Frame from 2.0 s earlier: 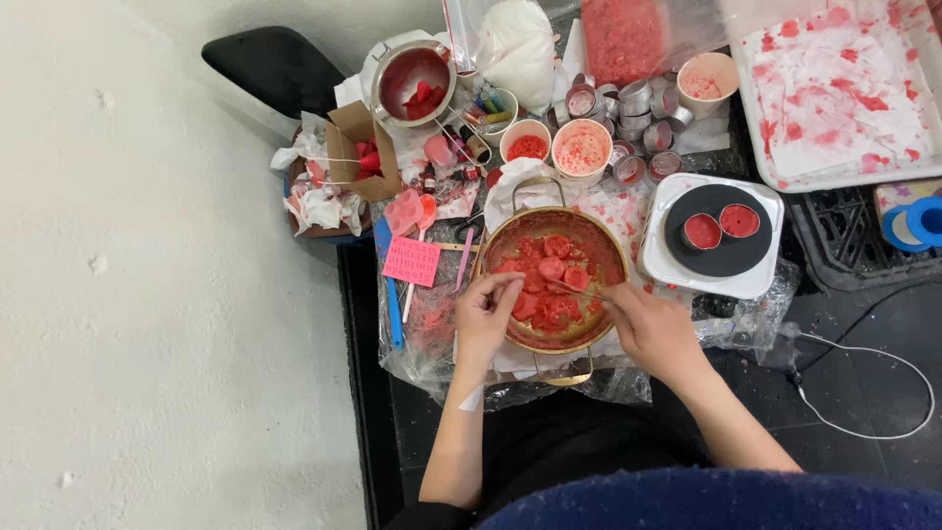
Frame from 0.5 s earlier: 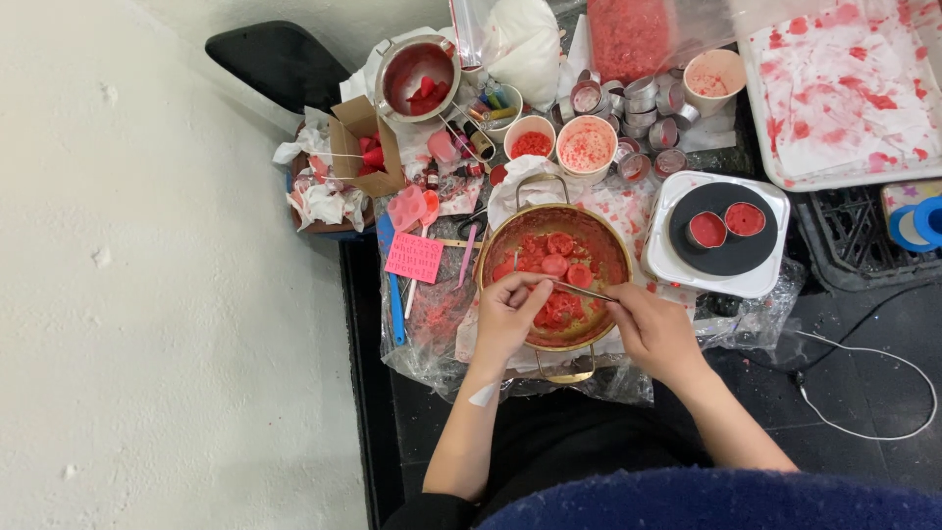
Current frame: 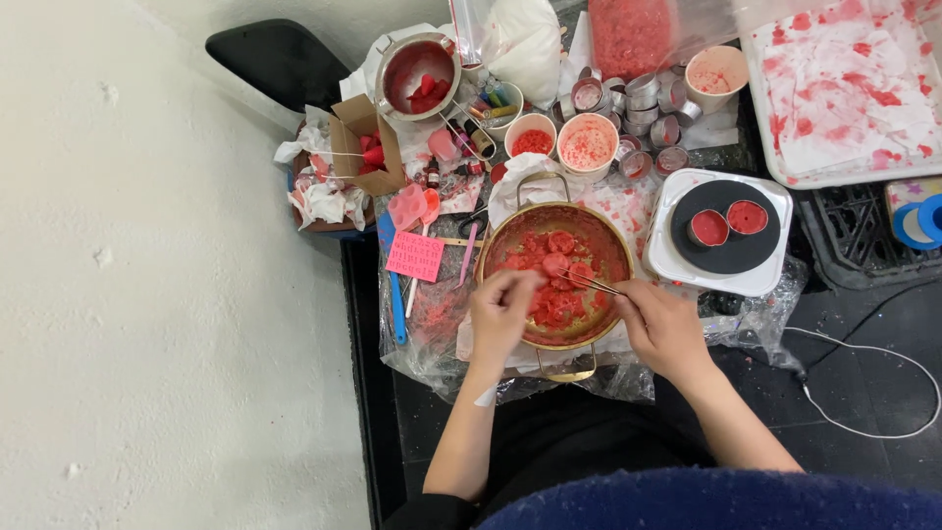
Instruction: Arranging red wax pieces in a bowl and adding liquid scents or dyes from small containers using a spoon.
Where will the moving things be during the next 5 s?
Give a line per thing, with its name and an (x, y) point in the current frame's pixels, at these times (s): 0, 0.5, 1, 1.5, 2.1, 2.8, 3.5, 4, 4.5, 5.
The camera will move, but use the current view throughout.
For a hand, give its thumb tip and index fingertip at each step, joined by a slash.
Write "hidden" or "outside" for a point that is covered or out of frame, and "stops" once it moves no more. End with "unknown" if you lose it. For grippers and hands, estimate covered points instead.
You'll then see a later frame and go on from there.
metal tweezers: (596, 286) (572, 292) (558, 291) (555, 321) (498, 309) (434, 296) stops
left hand: (527, 273)/(534, 280) (565, 300)/(565, 286) (560, 303)/(566, 289) (553, 317)/(556, 338) (452, 300)/(439, 302) (485, 270)/(482, 230) stops
right hand: (618, 298)/(616, 288) (595, 307)/(595, 292) (581, 312)/(581, 300) (569, 307)/(559, 301) (550, 235)/(548, 229) (534, 223)/(536, 220) stops

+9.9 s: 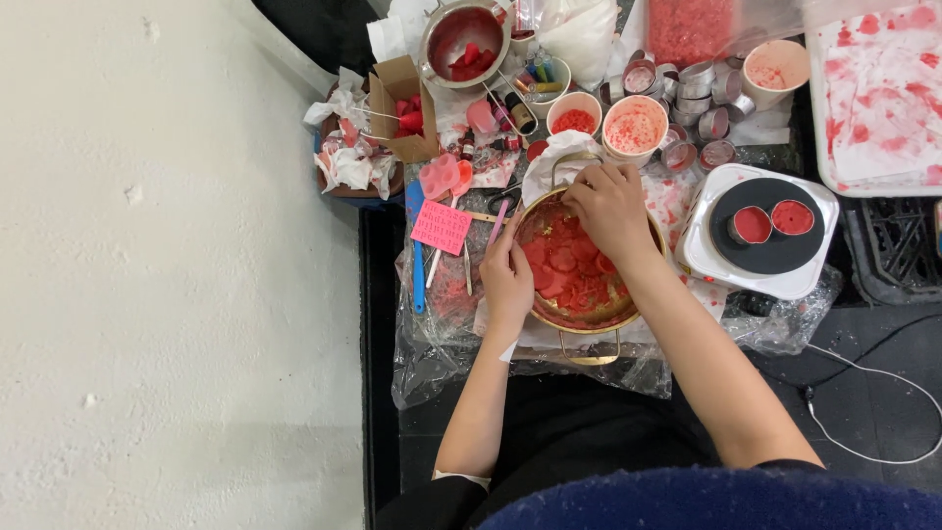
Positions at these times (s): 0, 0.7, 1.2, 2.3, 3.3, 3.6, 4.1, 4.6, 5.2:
brass two-handled pot with red wax pieces: (586, 259) (586, 259) (586, 259) (586, 259) (586, 259) (586, 259) (558, 258) (563, 272) (563, 267)
left hand: (515, 244)/(516, 211) (513, 243)/(516, 210) (513, 245)/(516, 210) (513, 241)/(517, 212) (513, 242)/(516, 215) (506, 261)/(502, 236) (483, 233)/(477, 213) (498, 271)/(489, 259) (497, 245)/(480, 220)
right hand: (569, 202)/(572, 201) (578, 200)/(579, 196) (570, 199)/(575, 196) (571, 204)/(575, 200) (576, 204)/(590, 200) (596, 242)/(602, 226) (604, 241)/(601, 226) (610, 239)/(617, 230) (590, 224)/(595, 217)

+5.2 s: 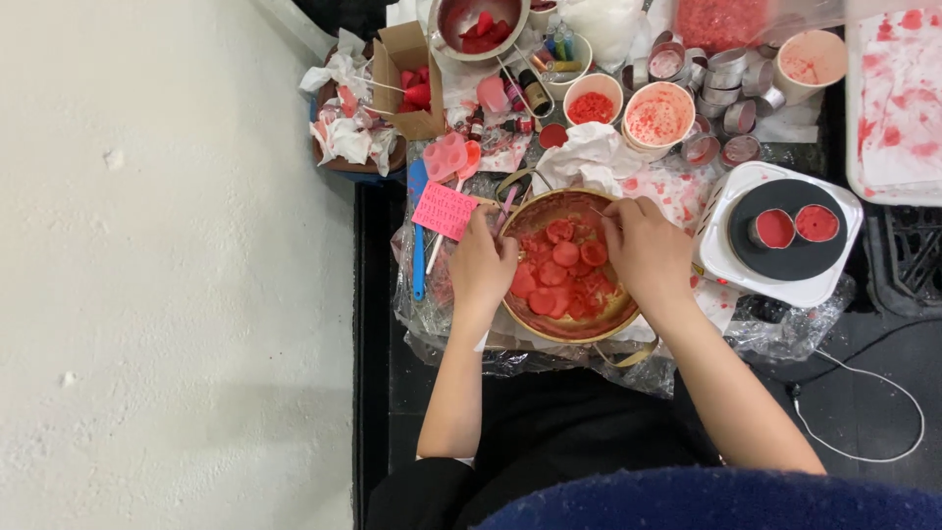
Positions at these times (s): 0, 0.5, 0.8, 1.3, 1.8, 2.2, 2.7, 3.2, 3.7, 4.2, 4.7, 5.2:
brass two-handled pot with red wax pieces: (574, 265) (576, 268) (576, 267) (577, 266) (577, 265) (577, 265) (578, 265) (577, 265) (576, 266) (577, 267) (578, 268) (550, 256)
left hand: (505, 238)/(488, 209) (517, 222)/(527, 196) (517, 223)/(525, 198) (514, 227)/(521, 198) (514, 224)/(522, 199) (517, 222)/(523, 197) (517, 222)/(524, 197) (517, 222)/(525, 196) (517, 221)/(524, 199) (523, 218)/(524, 200) (536, 211)/(522, 210) (483, 237)/(475, 225)
right hand: (605, 221)/(611, 215) (574, 207)/(579, 202) (572, 205)/(576, 201) (566, 204)/(566, 197) (562, 210)/(566, 205) (573, 204)/(577, 201) (569, 205)/(570, 202) (568, 206)/(569, 202) (575, 202)/(576, 199) (569, 212)/(572, 208) (560, 224)/(560, 213) (600, 287)/(606, 277)

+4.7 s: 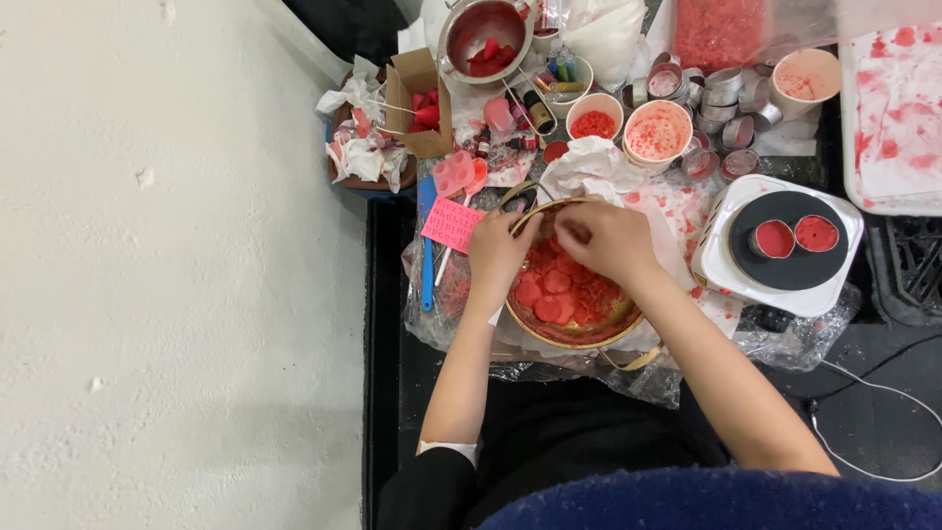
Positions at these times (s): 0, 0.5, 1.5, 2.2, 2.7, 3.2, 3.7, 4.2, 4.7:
brass two-handled pot with red wax pieces: (578, 272) (551, 261) (582, 277) (577, 277) (582, 274) stops
left hand: (538, 218)/(525, 218) (488, 244)/(480, 233) (505, 250)/(498, 231) (522, 226)/(528, 207) stops
right hand: (561, 230)/(561, 220) (599, 290)/(605, 281) (584, 203)/(579, 202) (586, 227)/(586, 222) (576, 218)/(574, 212) (581, 215)/(580, 212) (577, 219)/(576, 214) (569, 215)/(567, 209) (565, 217)/(564, 210)

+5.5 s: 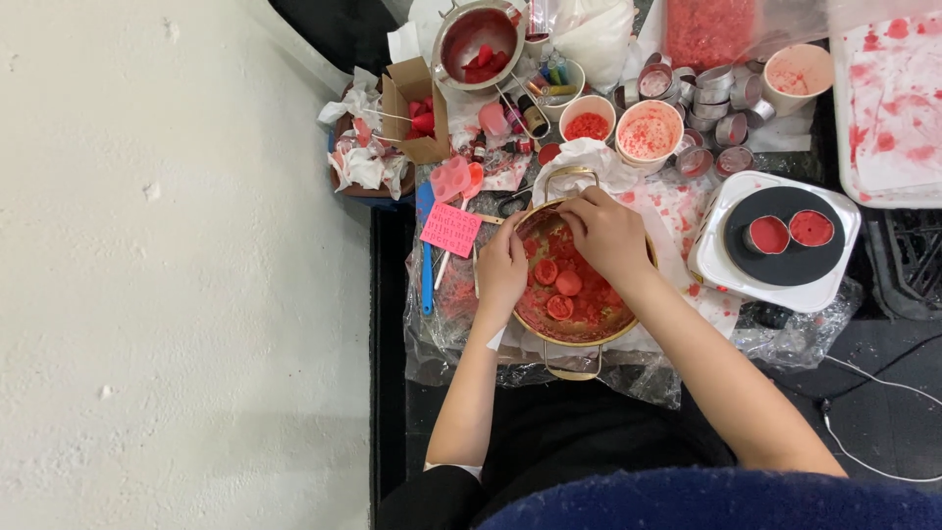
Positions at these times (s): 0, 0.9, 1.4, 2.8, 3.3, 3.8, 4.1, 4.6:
left hand: (513, 233)/(521, 212) (515, 233)/(523, 212) (515, 233)/(523, 213) (514, 234)/(521, 213) (515, 235)/(521, 212) (523, 240)/(515, 206) (551, 259)/(546, 251) (527, 265)/(527, 247)
right hand: (565, 214)/(564, 211) (562, 217)/(563, 214) (563, 222)/(562, 219) (561, 218)/(562, 214) (555, 221)/(556, 216) (554, 233)/(556, 224) (569, 263)/(568, 253) (629, 246)/(631, 242)

